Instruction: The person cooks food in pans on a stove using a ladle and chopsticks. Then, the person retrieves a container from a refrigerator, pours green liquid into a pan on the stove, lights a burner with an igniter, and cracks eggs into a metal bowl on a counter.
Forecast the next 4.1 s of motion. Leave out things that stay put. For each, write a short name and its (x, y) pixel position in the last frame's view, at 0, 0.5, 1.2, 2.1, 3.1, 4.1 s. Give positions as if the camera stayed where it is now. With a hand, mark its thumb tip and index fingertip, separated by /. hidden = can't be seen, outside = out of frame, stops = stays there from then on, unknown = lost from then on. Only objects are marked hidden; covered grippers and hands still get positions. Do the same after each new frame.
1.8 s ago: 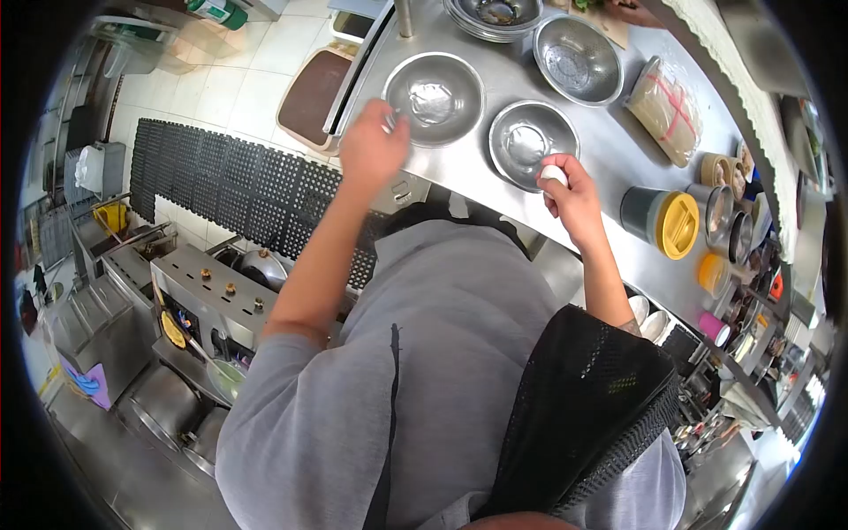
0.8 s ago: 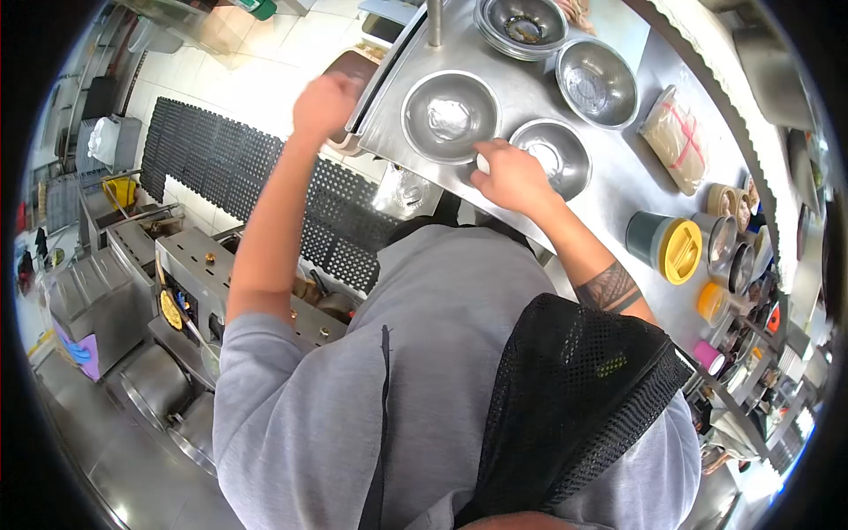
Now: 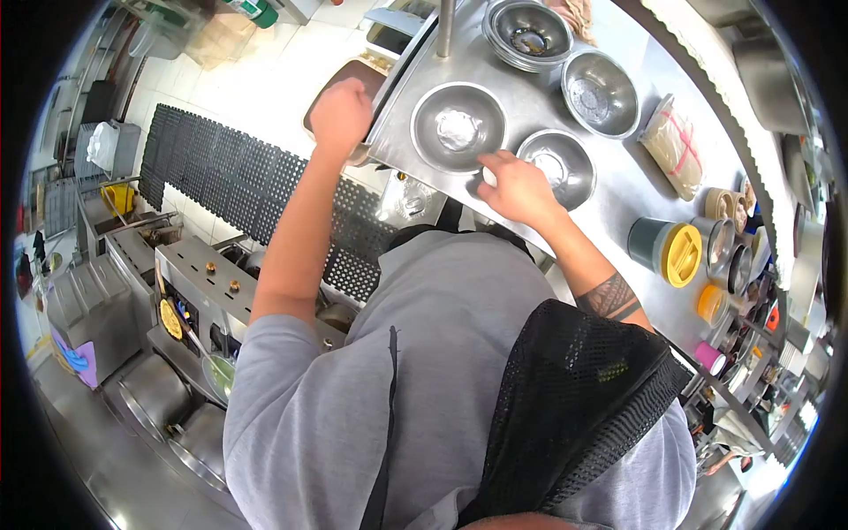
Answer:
white egg: hidden (389, 109) (457, 134) (463, 128) (376, 82) hidden
white egg: (489, 175) (505, 143) (492, 127) (484, 124) (399, 81) (479, 205)
left hand: (364, 95)/(363, 92) (402, 110)/(399, 101) (467, 153)/(461, 121) (463, 140)/(462, 121) (383, 99)/(390, 64) (339, 93)/(343, 84)
right hand: (485, 185)/(485, 159) (491, 153)/(498, 138) (473, 142)/(478, 128) (474, 138)/(475, 123) (377, 87)/(391, 74) (468, 203)/(497, 198)

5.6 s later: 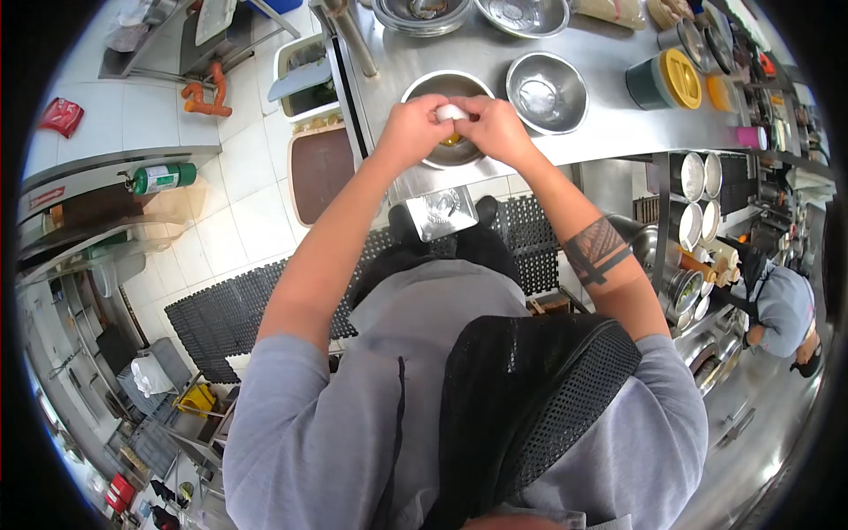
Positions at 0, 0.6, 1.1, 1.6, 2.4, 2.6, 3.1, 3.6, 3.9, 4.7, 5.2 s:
large steel mixing bowl: (449, 119) (449, 119) (449, 119) (449, 119) (449, 119) (449, 119) (449, 119) (444, 128) (445, 127) (452, 100) (449, 101)
white egg: (450, 113) (447, 107) (447, 87) (495, 71) (451, 129) (454, 127) (441, 135) (434, 145) (429, 152) (519, 70) (561, 92)
left hand: (451, 125)/(446, 105) (445, 119)/(443, 99) (435, 105)/(442, 83) (295, 86)/(284, 72) (314, 129)/(303, 110) (304, 160)/(292, 144) (312, 194)/(302, 179) (422, 165)/(420, 158) (424, 167)/(421, 160) (435, 144)/(431, 137) (430, 145)/(427, 138)
right hand: (456, 126)/(454, 102) (457, 116)/(450, 96) (467, 100)/(448, 80) (507, 79)/(507, 63) (464, 143)/(458, 119) (465, 138)/(457, 120) (453, 145)/(444, 126) (446, 150)/(438, 130) (443, 161)/(436, 143) (533, 86)/(525, 67) (561, 102)/(564, 81)

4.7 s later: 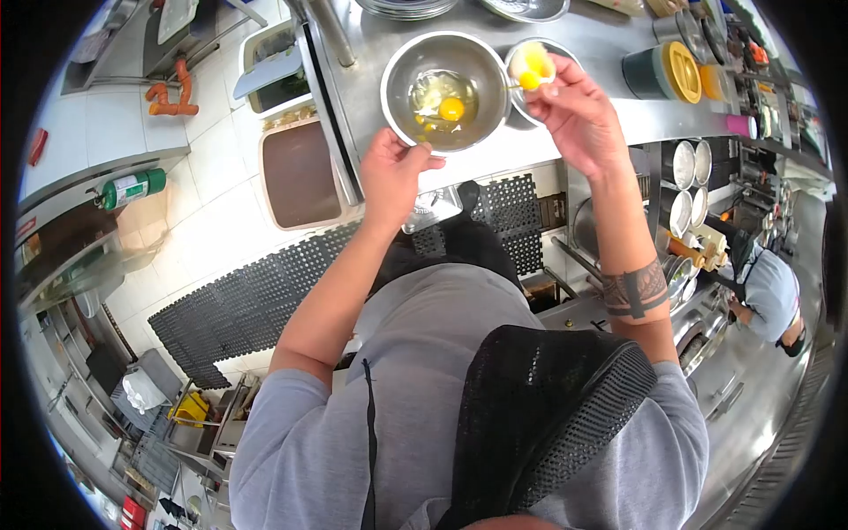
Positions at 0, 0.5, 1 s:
white egg: (531, 65) (565, 85) (458, 104)
right hand: (549, 85)/(537, 61) (565, 95)/(570, 74) (479, 111)/(460, 94)

